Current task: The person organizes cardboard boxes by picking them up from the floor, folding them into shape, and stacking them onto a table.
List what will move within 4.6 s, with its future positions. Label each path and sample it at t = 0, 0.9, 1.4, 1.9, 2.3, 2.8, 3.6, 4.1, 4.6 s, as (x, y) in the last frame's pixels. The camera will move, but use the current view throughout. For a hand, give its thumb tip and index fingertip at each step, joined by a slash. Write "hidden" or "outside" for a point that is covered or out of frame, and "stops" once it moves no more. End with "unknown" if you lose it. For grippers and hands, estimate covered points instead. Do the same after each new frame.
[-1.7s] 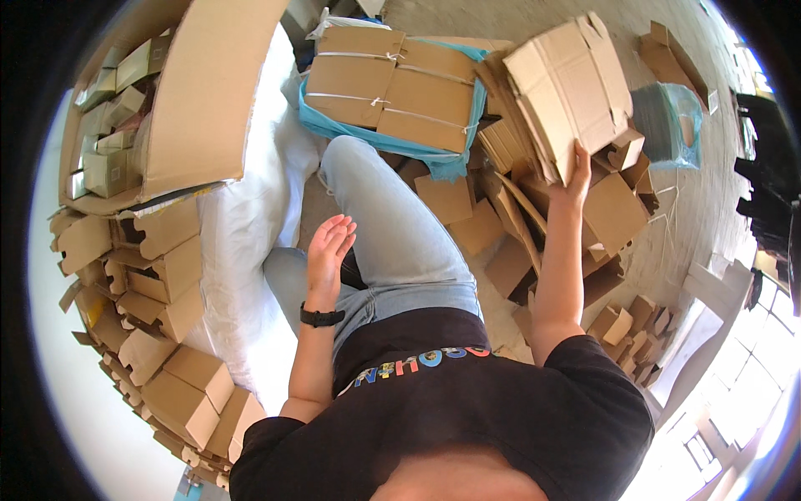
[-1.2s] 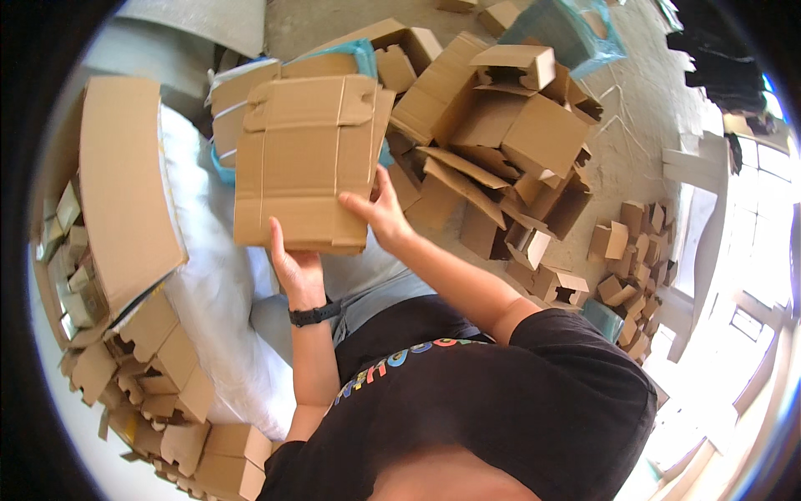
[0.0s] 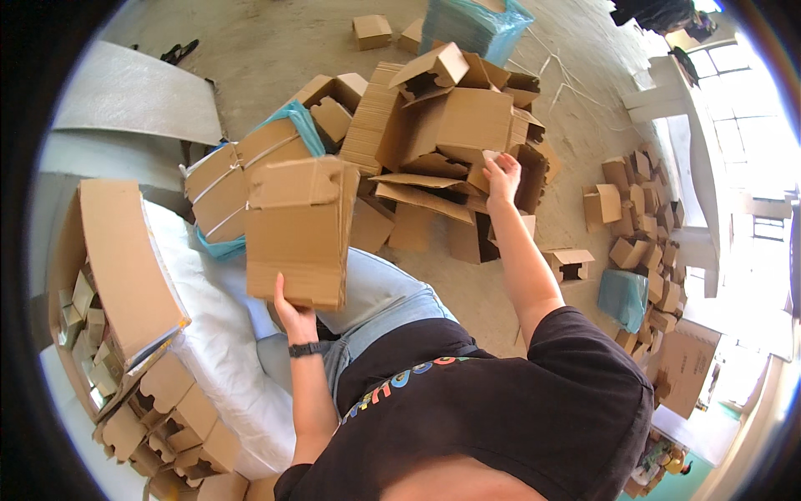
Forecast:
stack of flattened cardboard boxes: (300, 232) (262, 171) (266, 172) (257, 174) stops
brown cardboard box: (476, 125) (474, 126) (487, 128) (405, 163) (332, 262) (319, 275) (293, 270) (300, 261) (286, 269)
left hand: (277, 272)/(284, 264) (273, 195)/(277, 202) (272, 199)/(278, 209) (312, 213)/(299, 201) (316, 292)/(266, 268) (304, 317)/(268, 300) (277, 315)/(248, 301) (269, 317)/(247, 293) (273, 324)/(248, 298)
right hand: (488, 160)/(503, 155) (497, 138)/(518, 143) (514, 134)/(524, 138) (462, 157)/(443, 152) (371, 214)/(359, 223) (332, 219)/(334, 228) (323, 274)/(329, 222) (325, 294)/(313, 231) (342, 282)/(300, 235)

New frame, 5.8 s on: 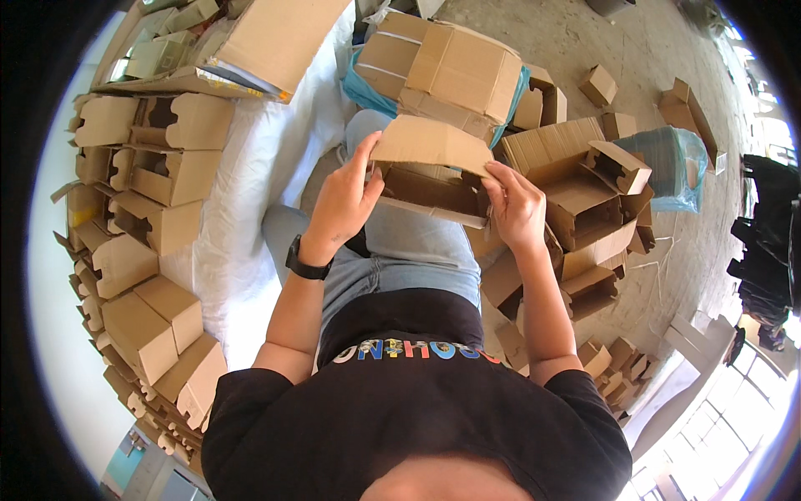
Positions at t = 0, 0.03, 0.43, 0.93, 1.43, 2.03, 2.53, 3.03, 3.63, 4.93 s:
brown cardboard box: (432, 169) (430, 168) (421, 173) (389, 183) (398, 191) (402, 180) (444, 102) (458, 77) (462, 82) (464, 75)
brown cardboard box: (591, 293) (591, 293) (591, 293) (591, 293) (591, 293) (591, 293) (591, 293) (591, 293) (591, 293) (623, 311)
left hand: (372, 173)/(375, 133) (372, 173)/(374, 133) (370, 174)/(369, 142) (338, 200)/(332, 166) (317, 198)/(330, 185) (344, 191)/(347, 181) (352, 150)/(355, 135) (388, 178)/(388, 164) (424, 139)/(434, 112) unknown
right hand: (487, 180)/(494, 167) (489, 175)/(493, 166) (470, 189)/(475, 181) (442, 239)/(432, 216) (405, 234)/(402, 208) (421, 202)/(440, 162) (490, 126)/(502, 115) (479, 104)/(473, 74) (463, 123)/(463, 97) (606, 333)/(610, 330)

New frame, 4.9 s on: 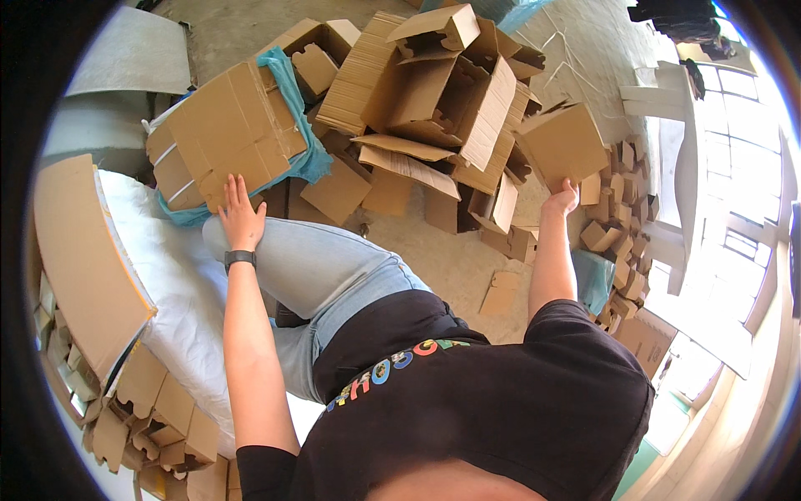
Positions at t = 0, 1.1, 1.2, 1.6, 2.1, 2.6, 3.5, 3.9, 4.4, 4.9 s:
brown cardboard box: (563, 145) (535, 165) (521, 167) (515, 170) (554, 122) (243, 232) (242, 288) (239, 293) (236, 318) (247, 313)
right hand: (564, 177)/(566, 171) (539, 180)/(541, 175) (525, 179)/(527, 174) (498, 180)/(509, 175) (546, 148)/(554, 141) (306, 210)/(289, 208) (287, 234)/(272, 233) (288, 229)/(274, 228) (245, 255)/(216, 228) (211, 238)/(224, 226)

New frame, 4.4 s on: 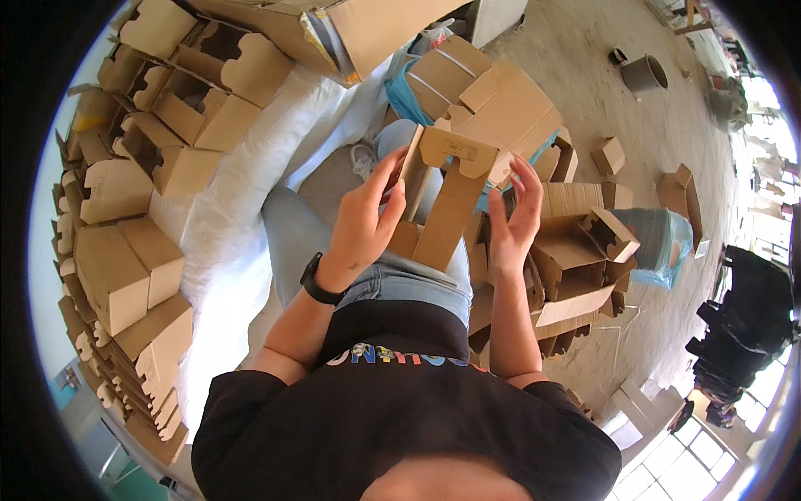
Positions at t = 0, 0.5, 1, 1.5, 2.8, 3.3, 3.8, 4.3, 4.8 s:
brown cardboard box: (444, 198) (464, 211) (463, 195) (440, 183) (445, 176) (430, 165) (419, 185) (414, 203) (530, 156)
left hand: (401, 188)/(403, 149) (422, 200)/(430, 165) (417, 185)/(419, 158) (389, 162)/(385, 139) (400, 168)/(400, 118) (375, 160)/(375, 120) (369, 179)/(351, 129) (368, 183)/(355, 166) (382, 147)/(364, 112)
right hand: (489, 191)/(513, 164) (515, 164)/(523, 172) (438, 220)/(496, 172) (498, 218)/(531, 173) (477, 240)/(481, 208) (482, 221)/(497, 214) (496, 220)/(516, 195) (489, 229)/(493, 201) (570, 201)/(579, 199)

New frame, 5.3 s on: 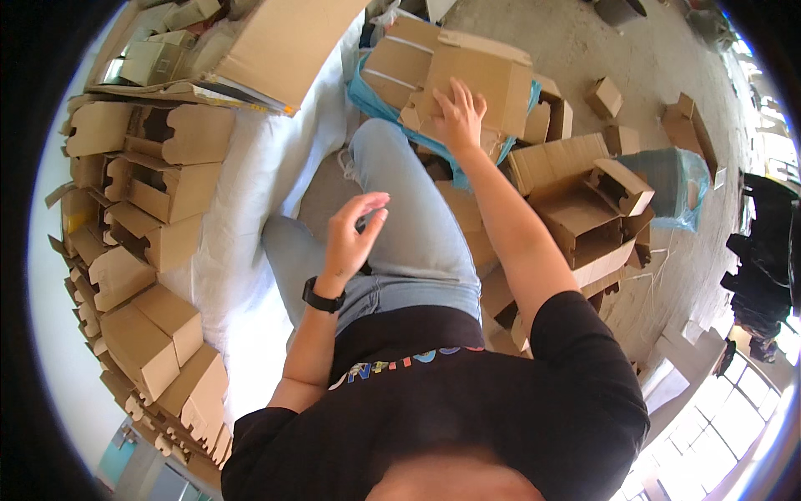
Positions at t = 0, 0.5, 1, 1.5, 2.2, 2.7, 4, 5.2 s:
stack of flattened cardboard boxes: (482, 140) (482, 140) (482, 140) (486, 89) (497, 35) (487, 53) (500, 75) (470, 79)
left hand: (383, 212)/(383, 197) (393, 209)/(394, 195) (429, 128)/(435, 105) (439, 134)/(432, 106) (444, 88)/(443, 93) (483, 91)/(464, 78) (474, 90)/(460, 87) (461, 102)/(436, 86)
right hand: (434, 116)/(436, 94) (435, 124)/(435, 99) (477, 109)/(481, 91) (489, 112)/(485, 117) (466, 106)/(501, 97) (494, 88)/(478, 82) (486, 91)/(481, 89) (489, 108)/(467, 100)

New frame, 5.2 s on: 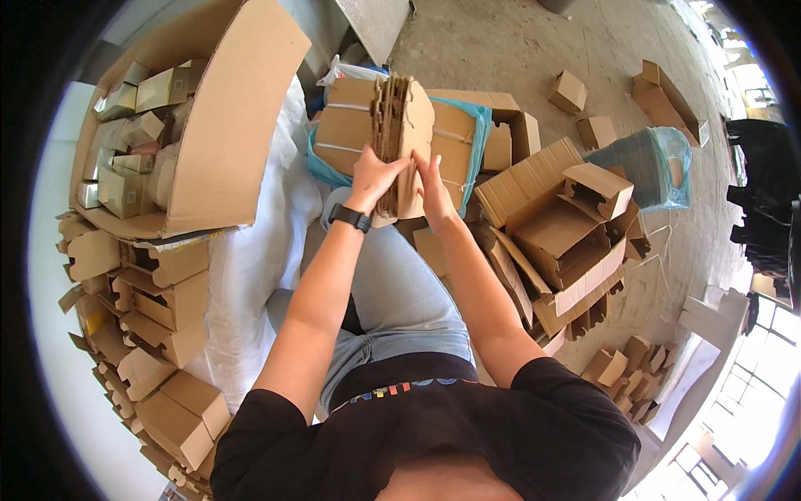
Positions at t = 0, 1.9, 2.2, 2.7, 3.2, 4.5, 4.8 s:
stack of flattened cardboard boxes: (400, 144) (431, 147) stops
left hand: (407, 159)/(383, 145) (388, 200)/(385, 184) (393, 188)/(392, 159) (408, 183)/(411, 155) (408, 186)/(411, 159) (405, 185)/(409, 157) (400, 182)/(404, 156)
right hand: (433, 160)/(416, 152) (453, 153)/(471, 152) (457, 151)/(491, 138) (421, 151)/(430, 123) (422, 151)/(430, 128) (429, 203)/(436, 154) (425, 199)/(431, 151)

